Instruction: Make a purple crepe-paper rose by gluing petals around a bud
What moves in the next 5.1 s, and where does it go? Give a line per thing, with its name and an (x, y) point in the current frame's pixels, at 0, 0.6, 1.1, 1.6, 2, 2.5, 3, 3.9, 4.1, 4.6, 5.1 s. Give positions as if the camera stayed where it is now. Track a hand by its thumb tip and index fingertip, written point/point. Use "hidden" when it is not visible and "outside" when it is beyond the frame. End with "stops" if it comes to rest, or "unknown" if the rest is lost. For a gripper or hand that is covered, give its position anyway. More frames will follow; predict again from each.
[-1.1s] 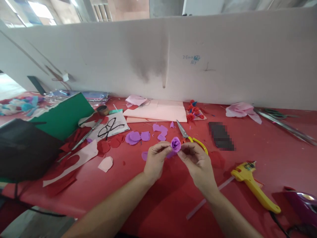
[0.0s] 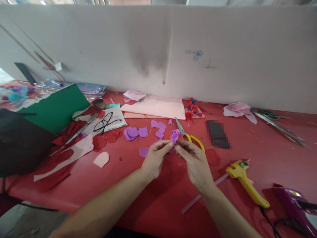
purple crepe-paper rose: (175, 136) (181, 146) (178, 148) (175, 148) (176, 148) (174, 146) (174, 143) (167, 140) (166, 138) (175, 148) (176, 146)
left hand: (174, 144)/(174, 144) (177, 150)/(175, 149) (177, 154)/(179, 150) (175, 152)/(176, 148) (174, 150)/(174, 149) (173, 148)/(174, 147) (172, 146)/(176, 145) (169, 143)/(170, 143) (169, 142)/(169, 142) (173, 147)/(174, 148) (174, 147)/(174, 148)
right hand: (177, 147)/(177, 141) (178, 149)/(176, 148) (175, 154)/(177, 153) (175, 153)/(176, 151) (175, 152)/(175, 150) (177, 158)/(173, 152) (179, 158)/(169, 147) (179, 156)/(174, 151) (176, 155)/(172, 150) (173, 153)/(174, 151) (170, 153)/(171, 151)

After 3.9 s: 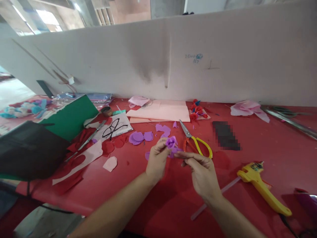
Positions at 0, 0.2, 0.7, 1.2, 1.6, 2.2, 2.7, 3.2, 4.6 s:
purple crepe-paper rose: (171, 143) (171, 141) (180, 151) (181, 149) (172, 139) (173, 141) (167, 135) (170, 136) (178, 139)
left hand: (174, 146)/(175, 146) (173, 145)/(174, 145) (178, 150)/(178, 151) (179, 150)/(179, 151) (176, 148)/(171, 151) (176, 148)/(175, 150) (170, 142)/(167, 146) (169, 140)/(169, 140) (175, 145)/(176, 146)
right hand: (184, 159)/(179, 154) (182, 158)/(177, 153) (178, 156)/(179, 154) (175, 156)/(176, 154) (174, 155)/(173, 154) (176, 154)/(174, 154) (207, 138)/(204, 136) (206, 138)/(207, 139) (180, 144)/(178, 143)

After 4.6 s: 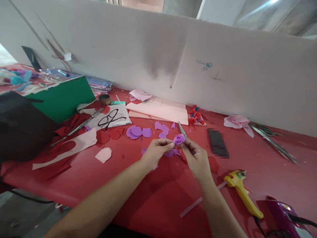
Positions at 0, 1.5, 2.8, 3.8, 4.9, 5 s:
purple crepe-paper rose: (179, 139) (179, 140) (183, 156) (172, 136) (176, 140) (175, 139)
left hand: (177, 145)/(176, 146) (175, 143)/(173, 143) (171, 151)/(180, 155) (167, 139)/(165, 139) (171, 142)/(167, 144) (169, 142)/(166, 143)
right hand: (180, 145)/(177, 144) (180, 148)/(177, 146) (181, 141)/(180, 148) (170, 146)/(169, 148) (173, 143)/(172, 145) (172, 145)/(171, 146)

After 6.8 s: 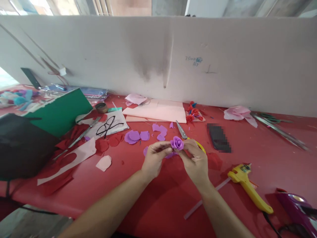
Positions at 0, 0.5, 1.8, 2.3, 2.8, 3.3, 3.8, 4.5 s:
left hand: (174, 150)/(172, 144) (169, 146)/(170, 151) (174, 152)/(174, 145) (176, 151)/(176, 148) (171, 151)/(176, 150) (171, 149)/(175, 150) (170, 149)/(174, 148) (173, 146)/(176, 146)

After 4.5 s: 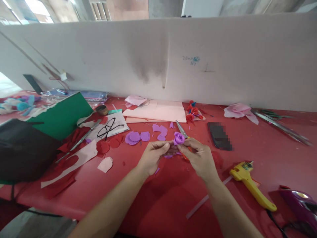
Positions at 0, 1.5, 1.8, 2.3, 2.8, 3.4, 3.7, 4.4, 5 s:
purple crepe-paper rose: (179, 139) (175, 138) (176, 140) (179, 139) (179, 140) (176, 142) (175, 142) (176, 141) (174, 143)
right hand: (178, 146)/(176, 147) (174, 148)/(173, 147) (173, 148)/(174, 147) (177, 147)/(175, 146) (173, 147)/(175, 146) (174, 150)/(171, 147) (173, 150)/(170, 146) (174, 149)/(172, 146) (174, 150)/(172, 148)

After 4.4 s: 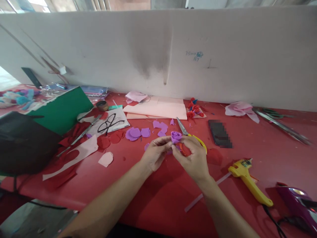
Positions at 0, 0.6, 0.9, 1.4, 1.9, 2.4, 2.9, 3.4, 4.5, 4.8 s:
purple crepe-paper rose: (176, 137) (174, 139) (174, 137) (176, 140) (171, 135) (160, 128) (154, 124) hidden (154, 127) (155, 127)
scissors with yellow and red handles: (185, 132) (185, 132) (185, 132) (185, 132) (185, 132) (186, 133) (189, 129) (182, 139) (181, 139) (179, 140)
left hand: (174, 144)/(173, 138) (174, 146)/(171, 139) (174, 144)/(172, 139) (175, 145)/(173, 140) (171, 143)/(169, 137) (162, 135)/(160, 133) (155, 130)/(156, 130) unknown
right hand: (174, 145)/(173, 142) (174, 146)/(172, 144) (173, 146)/(172, 143) (176, 147)/(173, 145) (179, 145)/(176, 138) (192, 149)/(192, 139) (186, 143)/(190, 129) (184, 145)/(187, 135) (184, 144)/(183, 134) (186, 145)/(182, 135)

